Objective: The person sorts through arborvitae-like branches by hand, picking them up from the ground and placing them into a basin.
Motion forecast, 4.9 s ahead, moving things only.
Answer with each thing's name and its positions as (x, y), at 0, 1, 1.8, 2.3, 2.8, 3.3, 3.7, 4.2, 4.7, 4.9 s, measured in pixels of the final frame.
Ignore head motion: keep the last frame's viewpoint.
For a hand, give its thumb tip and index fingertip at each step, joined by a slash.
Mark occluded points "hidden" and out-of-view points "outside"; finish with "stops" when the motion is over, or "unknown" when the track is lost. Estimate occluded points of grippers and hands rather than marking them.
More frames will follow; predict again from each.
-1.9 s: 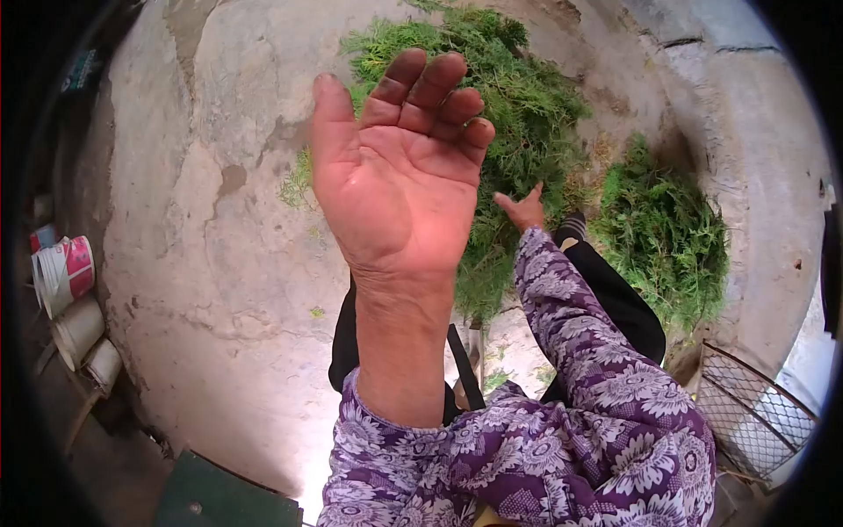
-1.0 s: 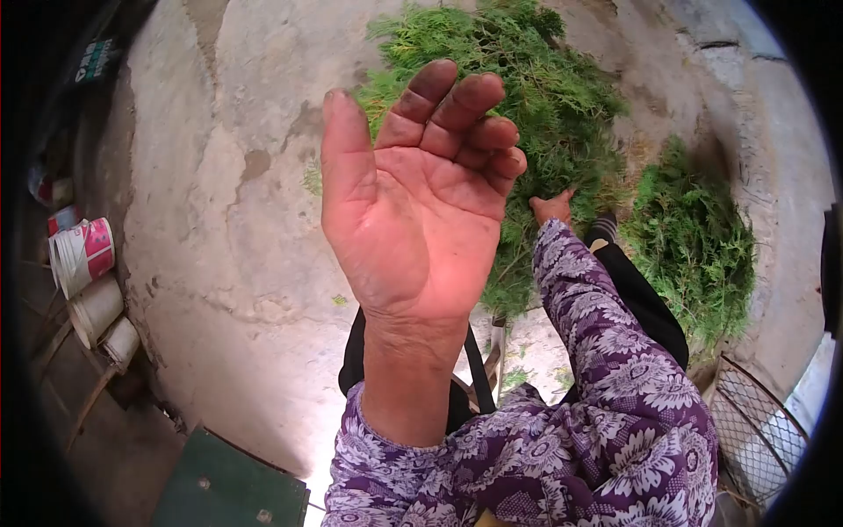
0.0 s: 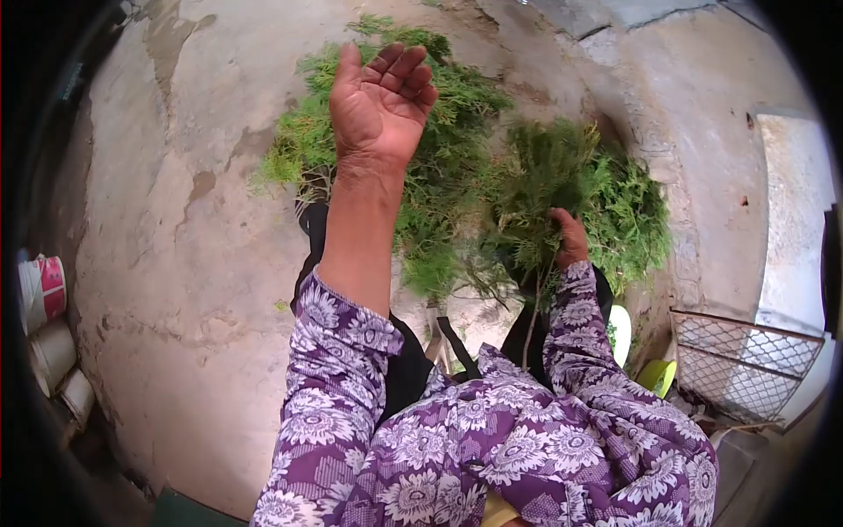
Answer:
large arborvitae branch: (540, 198) (601, 190) (566, 195) (524, 176) (525, 194) (540, 181) (500, 158) (498, 172) (497, 173) (496, 162)
left hand: (346, 53)/(399, 50) (514, 124)/(491, 112) (529, 163)/(491, 147) (498, 140)/(527, 155) (482, 129)/(491, 134) (494, 171)/(507, 163) (532, 179)/(539, 179) (510, 155)/(527, 161) (489, 148)/(510, 150) (503, 134)/(519, 137)
right hand: (553, 209)/(554, 203) (618, 248)/(608, 229) (581, 229)/(565, 213) (542, 249)/(539, 216) (553, 258)/(552, 225) (577, 209)/(588, 178) (504, 202)/(507, 188) (544, 229)/(554, 177) (535, 216)/(542, 168) (522, 217)/(532, 187)

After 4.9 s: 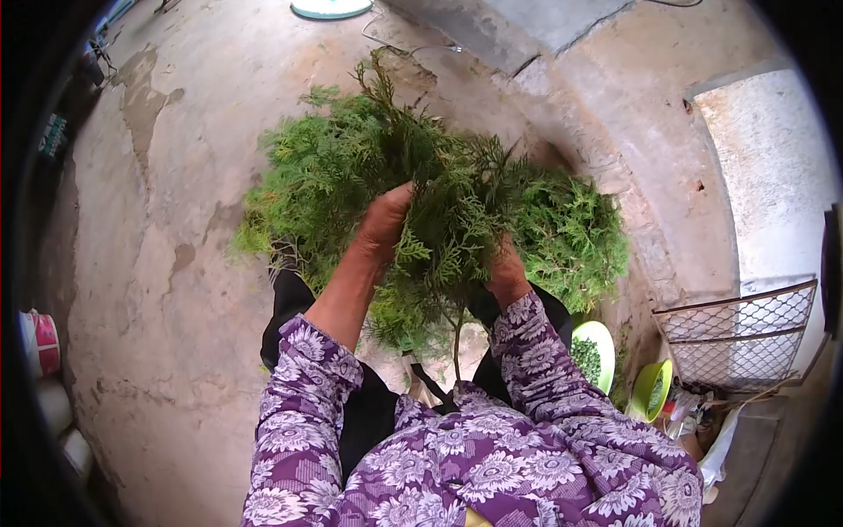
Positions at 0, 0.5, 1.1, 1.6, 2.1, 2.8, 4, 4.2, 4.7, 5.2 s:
large arborvitae branch: (435, 208) (414, 218) (500, 236) (658, 208) (595, 233) (575, 246) (575, 246) (575, 246) hidden hidden
small bunch of arborvitae sprigs: hidden hidden hidden hidden hidden hidden (401, 335) (388, 333) (464, 194) (507, 316)
left hand: (427, 182)/(444, 182) (416, 195)/(437, 196) (486, 235)/(467, 217) (457, 245)/(443, 241) (455, 242)/(442, 244) (430, 208)/(427, 214) (424, 190)/(426, 201) (425, 191)/(427, 199) (428, 172)/(433, 184) (425, 185)/(433, 195)
right hand: (466, 253)/(469, 224) (421, 266)/(426, 224) (529, 248)/(521, 240) (644, 221)/(659, 224) (584, 250)/(606, 261) (596, 230)/(619, 235) (418, 326)/(422, 322) (406, 326)/(412, 327) (489, 194)/(478, 196) (503, 324)/(501, 325)

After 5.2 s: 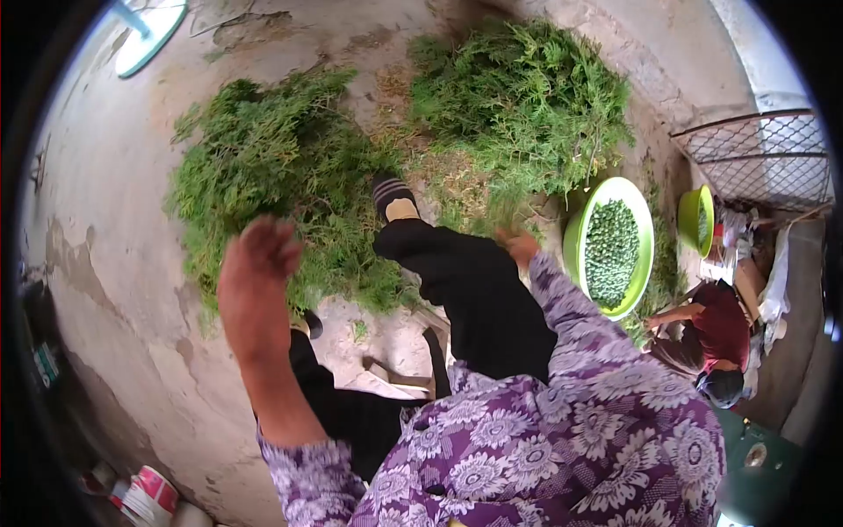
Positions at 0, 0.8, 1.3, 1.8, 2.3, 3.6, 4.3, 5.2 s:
small bunch of arborvitae sprigs: (503, 215) (511, 219) (508, 249) (512, 280) (497, 260) (504, 241) (494, 289) (518, 293)
left hand: (237, 242)/(268, 223) (272, 238)/(299, 238) (295, 246)/(315, 250) (309, 252)/(324, 263) (307, 251)/(323, 262) (316, 265)/(330, 274) (322, 266)/(335, 277) (329, 258)/(340, 272)
right hand: (498, 233)/(499, 232) (478, 215)/(485, 213) (529, 257)/(546, 264) (538, 298)/(544, 278) (506, 277)/(528, 263) (521, 272)/(524, 273) (492, 308)/(489, 305) (513, 305)/(511, 305)

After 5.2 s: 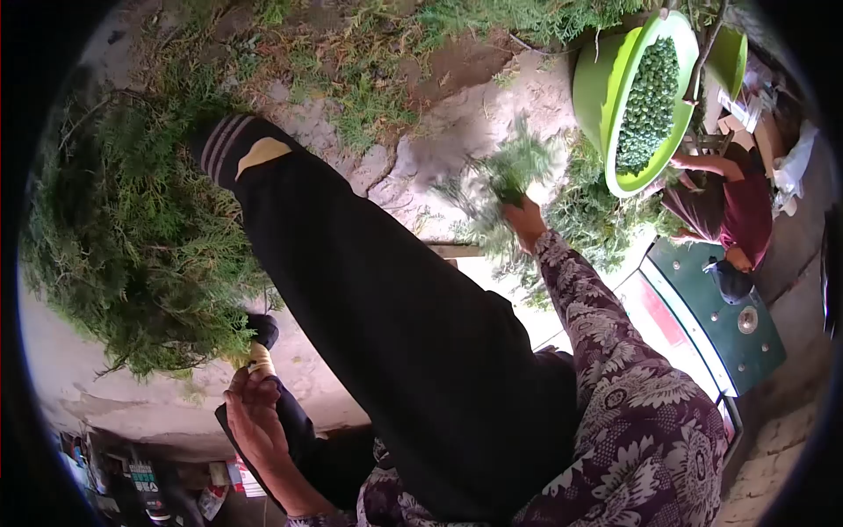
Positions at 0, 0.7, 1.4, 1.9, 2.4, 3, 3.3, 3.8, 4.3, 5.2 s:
small bunch of arborvitae sprigs: (507, 178) (485, 150) (475, 208) (450, 195) (523, 139) (317, 10) (385, 29) (222, 7) (174, 1) (90, 103)
left hand: (224, 395)/(245, 369) (218, 414)/(236, 385) (229, 391)/(249, 368) (221, 389)/(243, 365) (225, 398)/(244, 371) (220, 428)/(235, 396) (216, 446)/(229, 409) (218, 449)/(226, 414) (198, 451)/(208, 414) (193, 455)/(202, 418)
right hand: (502, 204)/(499, 197) (478, 180)/(475, 175) (491, 234)/(489, 226) (464, 204)/(462, 197) (522, 152)/(526, 145) (302, 63)/(314, 43) (405, 86)/(407, 62) (199, 81)/(218, 57) (200, 26)/(196, 13) (91, 100)/(91, 79)

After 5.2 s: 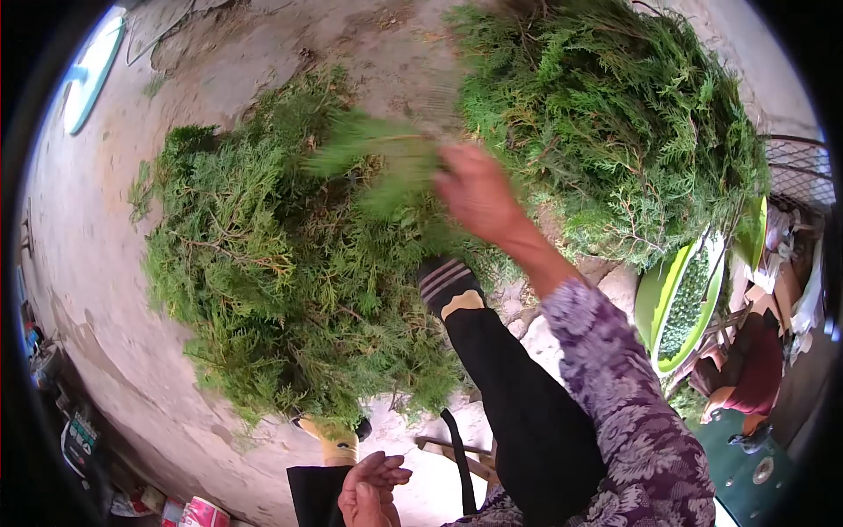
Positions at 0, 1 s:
small bunch of arborvitae sprigs: (382, 161) (309, 206)
right hand: (443, 183)/(440, 163) (351, 219)/(348, 199)

